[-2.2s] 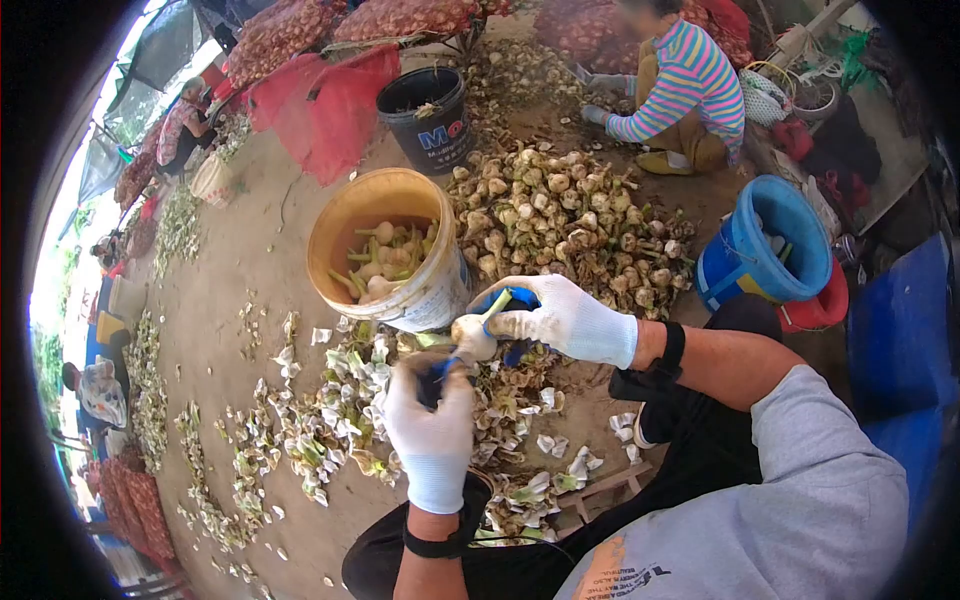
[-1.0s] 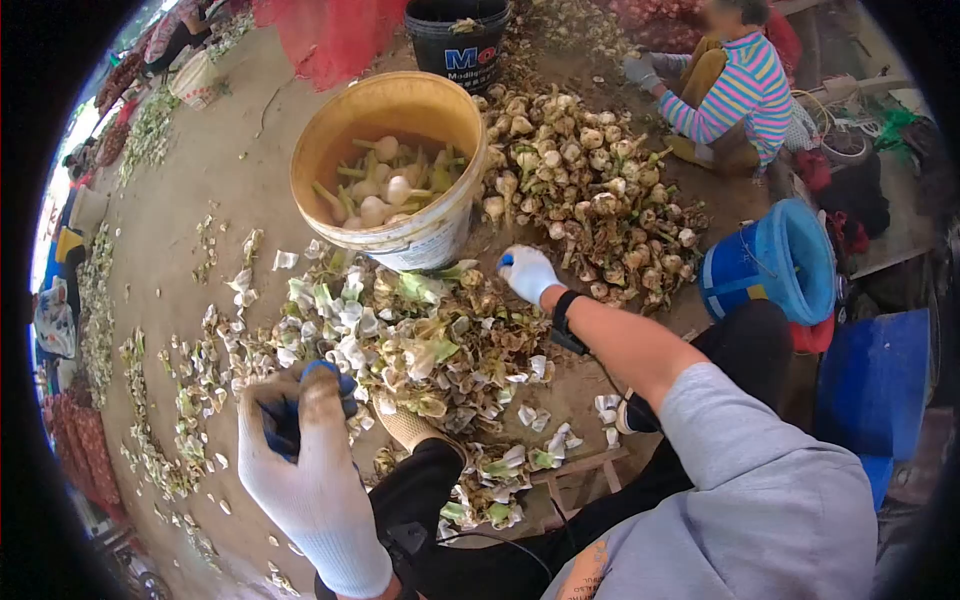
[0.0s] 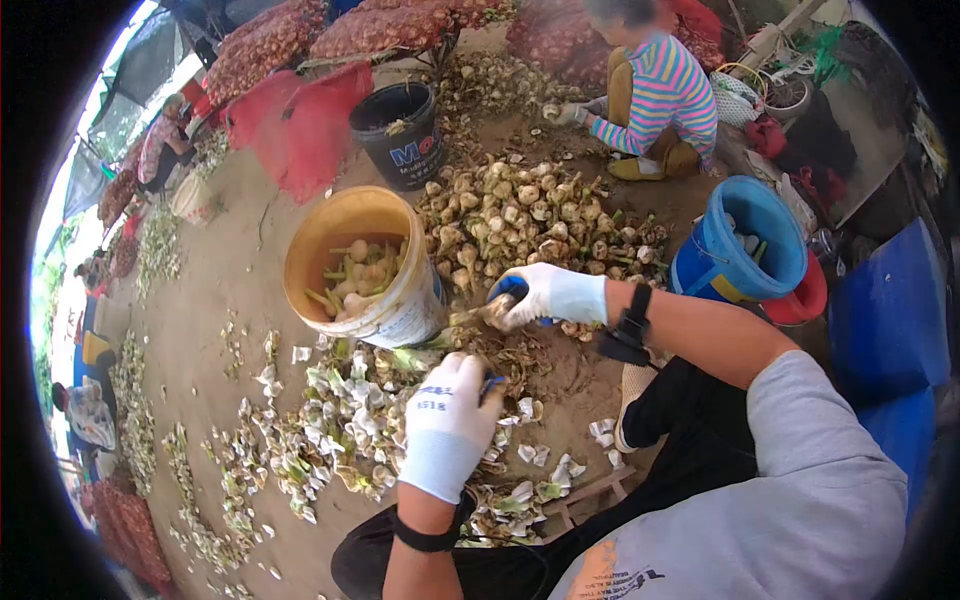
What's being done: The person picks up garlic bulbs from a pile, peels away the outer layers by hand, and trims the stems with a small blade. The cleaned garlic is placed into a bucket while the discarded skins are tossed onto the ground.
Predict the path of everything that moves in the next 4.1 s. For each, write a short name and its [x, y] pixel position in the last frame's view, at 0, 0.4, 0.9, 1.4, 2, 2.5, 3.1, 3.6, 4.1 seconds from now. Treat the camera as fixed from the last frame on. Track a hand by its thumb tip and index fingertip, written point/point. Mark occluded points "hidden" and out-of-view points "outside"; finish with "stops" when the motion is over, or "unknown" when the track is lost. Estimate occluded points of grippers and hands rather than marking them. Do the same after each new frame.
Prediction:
garlic bulb with green stem: [497, 310] [484, 324] [473, 303] [456, 332] [456, 329] [464, 311] [446, 357] [447, 384] [437, 344]
left hand: [490, 386]/[473, 377] [495, 370]/[479, 370] [457, 351]/[440, 368] [431, 349]/[424, 337] [423, 358]/[412, 341] [387, 369]/[375, 353] [432, 388]/[421, 371] [413, 388]/[409, 385] [400, 387]/[398, 383]
right hand: [503, 329]/[499, 306] [496, 359]/[473, 304] [479, 338]/[465, 278] [464, 342]/[445, 314] [467, 307]/[445, 316] [469, 298]/[453, 294] [450, 378]/[425, 329] [452, 386]/[430, 355] [455, 338]/[447, 325]

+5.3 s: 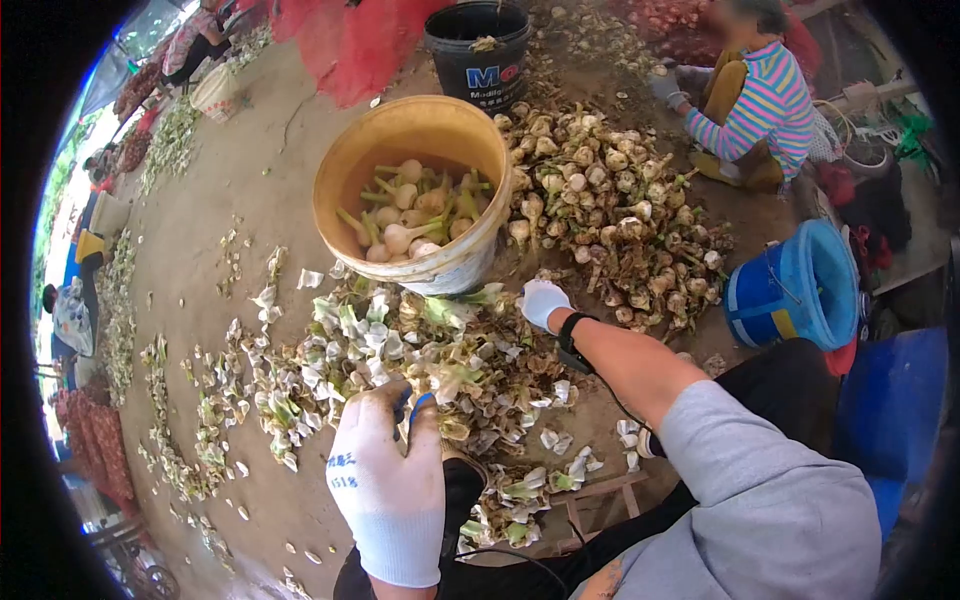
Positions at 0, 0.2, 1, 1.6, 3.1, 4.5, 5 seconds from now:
garlic bulb with green stem: [521, 303] [529, 312] [666, 290] [628, 351] [620, 314] [591, 333] [600, 327]
left hand: [417, 412]/[398, 395] [485, 413]/[467, 380] [634, 338]/[611, 308] [636, 405]/[635, 414] [613, 368]/[588, 340] [579, 392]/[569, 377] [567, 401]/[559, 386]
right hand: [518, 302]/[532, 304] [530, 313]/[542, 305] [690, 342]/[661, 270] [672, 406]/[668, 324] [669, 307]/[628, 288] [642, 357]/[622, 319] [649, 307]/[626, 290]

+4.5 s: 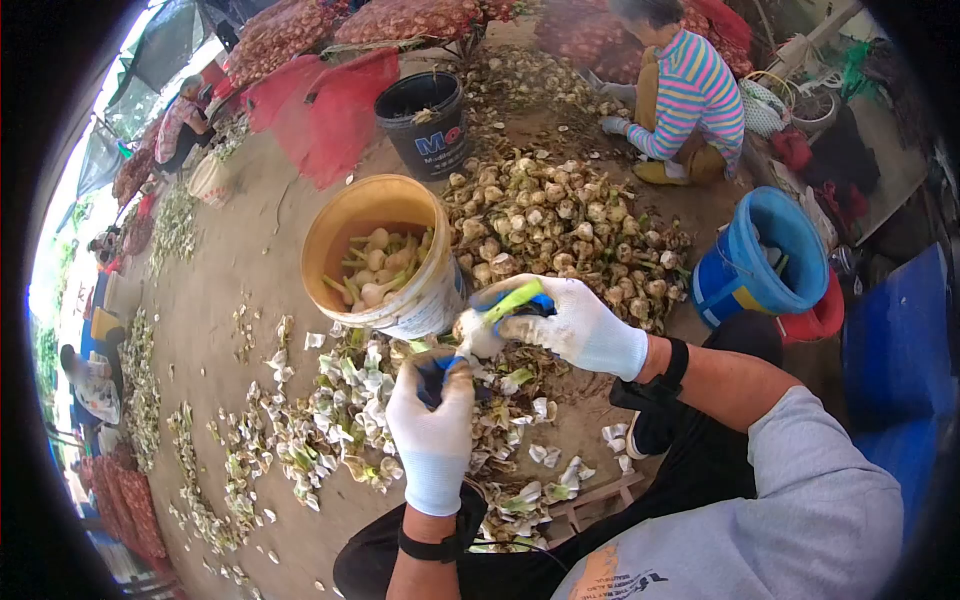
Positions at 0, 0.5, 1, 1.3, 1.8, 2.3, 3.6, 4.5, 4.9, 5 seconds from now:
garlic bulb with green stem: [478, 330] [486, 325] [477, 277] [337, 280] hidden hidden hidden hidden hidden hidden
garlic bulb with green stem: hidden hidden [501, 315] [501, 315] [517, 304] [518, 307] [523, 312] [514, 302] [530, 289] [525, 311]
left hand: [463, 370]/[457, 361] [455, 377]/[449, 367] [352, 397]/[340, 398] [344, 401]/[337, 403] [424, 396]/[413, 386] [541, 362]/[526, 349] [494, 324]/[473, 309] [498, 335]/[483, 319] [421, 345]/[406, 330] [421, 370]/[401, 350]
right hand: [500, 336]/[487, 313] [513, 302]/[500, 294] [493, 250]/[484, 246] [465, 253]/[464, 243] [518, 328]/[517, 312] [529, 314]/[511, 293] [529, 357]/[510, 286] [532, 291]/[511, 276] [542, 273]/[520, 261] [535, 311]/[516, 275]

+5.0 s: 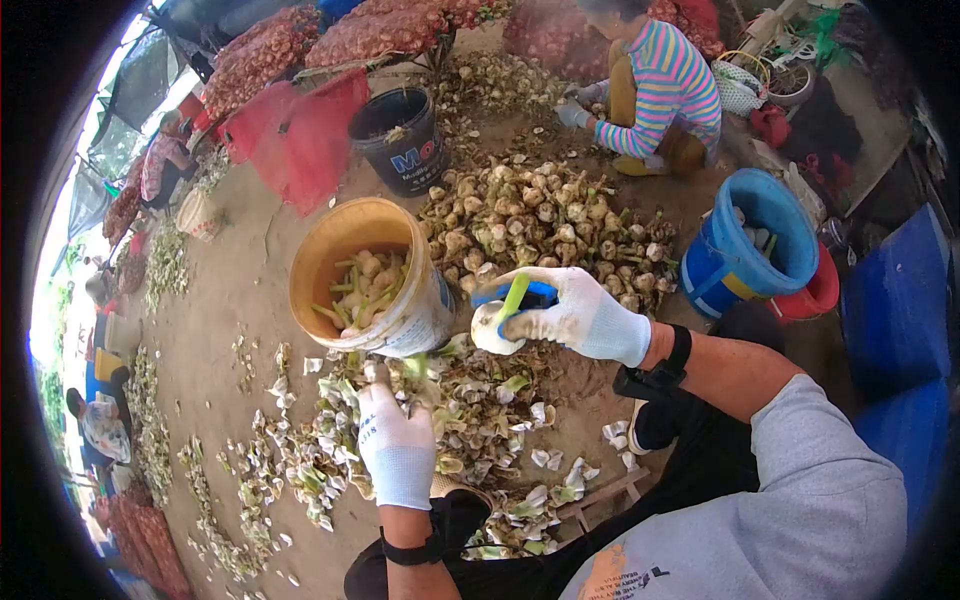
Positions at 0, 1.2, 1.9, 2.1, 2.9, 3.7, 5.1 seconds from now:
garlic bulb with green stem: [497, 327] [478, 341] [481, 293] [378, 271] hidden hidden hidden
garlic bulb with green stem: hidden hidden hidden hidden [527, 265] [494, 335] [487, 328]
left hand: [407, 391]/[385, 373] [467, 392]/[456, 377] [342, 413]/[330, 419] [344, 413]/[333, 421] [478, 403]/[466, 388] [505, 380]/[488, 383] [454, 359]/[446, 346]
right hand: [504, 327]/[484, 293] [483, 336]/[482, 322] [484, 273]/[475, 272] [441, 222]/[445, 213] [529, 272]/[533, 253] [502, 375]/[475, 307] [497, 324]/[473, 311]

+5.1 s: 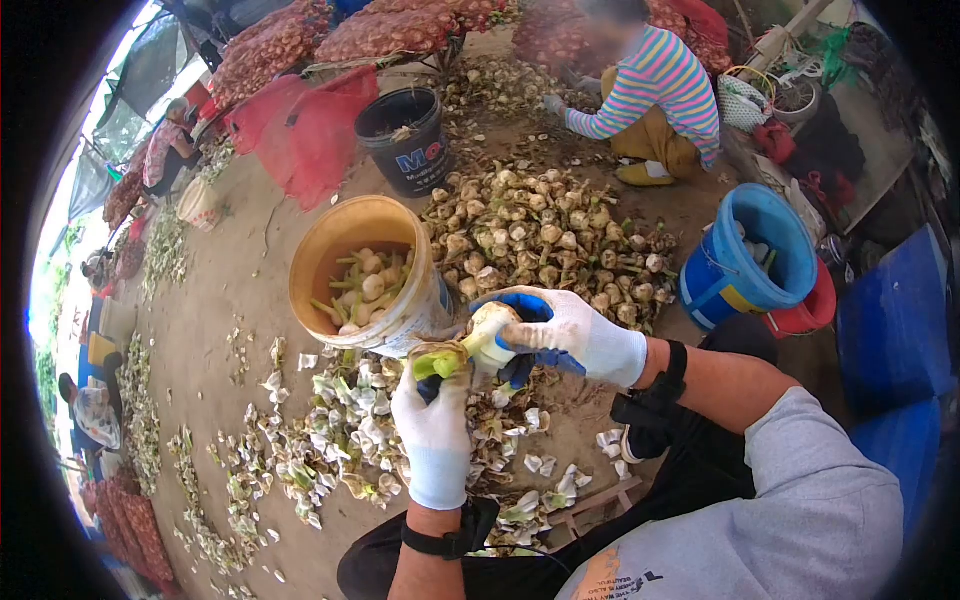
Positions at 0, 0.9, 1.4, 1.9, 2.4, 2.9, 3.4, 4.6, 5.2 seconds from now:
garlic bulb with green stem: [492, 330] [505, 313] [488, 361] [480, 373] [470, 342] [473, 298] [391, 270] hidden hidden
garlic bulb with green stem: hidden hidden hidden hidden hidden hidden [505, 313] [504, 354] [509, 246]
left hand: [457, 360]/[449, 346] [398, 406]/[377, 376] [465, 380]/[456, 366] [454, 379]/[447, 370] [448, 391]/[441, 380] [348, 409]/[337, 413] [379, 414]/[366, 409] [498, 406]/[488, 401] [423, 380]/[399, 391]
right hand: [503, 326]/[478, 313] [504, 322]/[490, 278] [486, 377]/[472, 338] [496, 389]/[482, 356] [488, 332]/[475, 321] [479, 274]/[469, 270] [504, 302]/[500, 293] [509, 392]/[483, 326] [529, 220]/[508, 236]

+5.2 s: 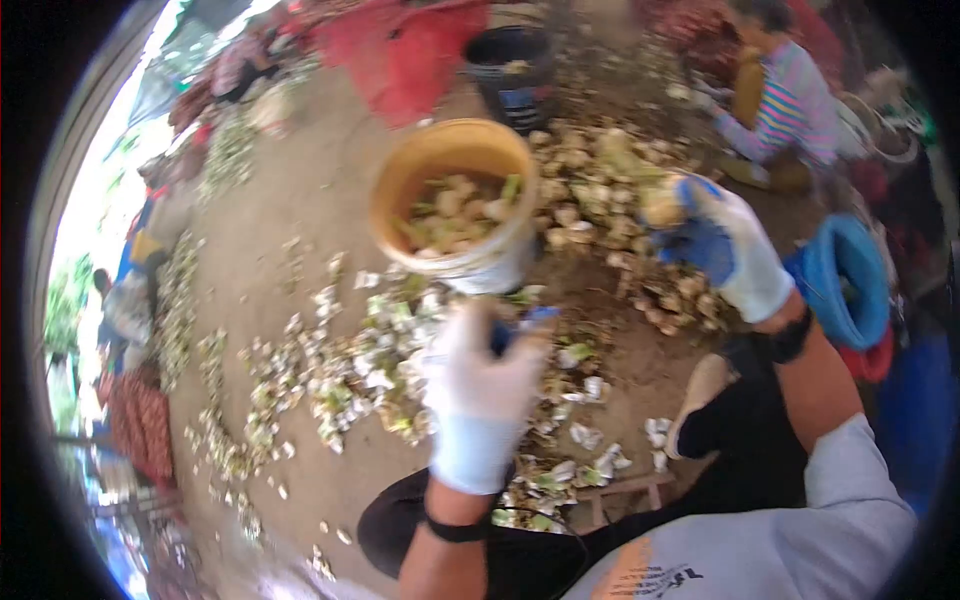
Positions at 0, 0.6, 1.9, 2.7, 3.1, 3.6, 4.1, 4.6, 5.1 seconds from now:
garlic bulb with green stem: [660, 202] [572, 228] [686, 252] [646, 274] [645, 277] [668, 270] [645, 316] [634, 331] [609, 297]
left hand: [541, 327]/[508, 334] [562, 446]/[551, 436] [650, 316]/[620, 318] [610, 295]/[602, 274] [598, 289]/[583, 268] [523, 285]/[510, 262] [610, 343]/[607, 310] [598, 353]/[593, 330] [591, 345]/[581, 329]
right hand: [691, 181]/[659, 192] [581, 212]/[574, 199] [685, 296]/[673, 222] [679, 262]/[625, 258] [677, 262]/[626, 261] [668, 276]/[650, 232] [637, 353]/[621, 278] [628, 363]/[609, 301] [625, 313]/[621, 274]

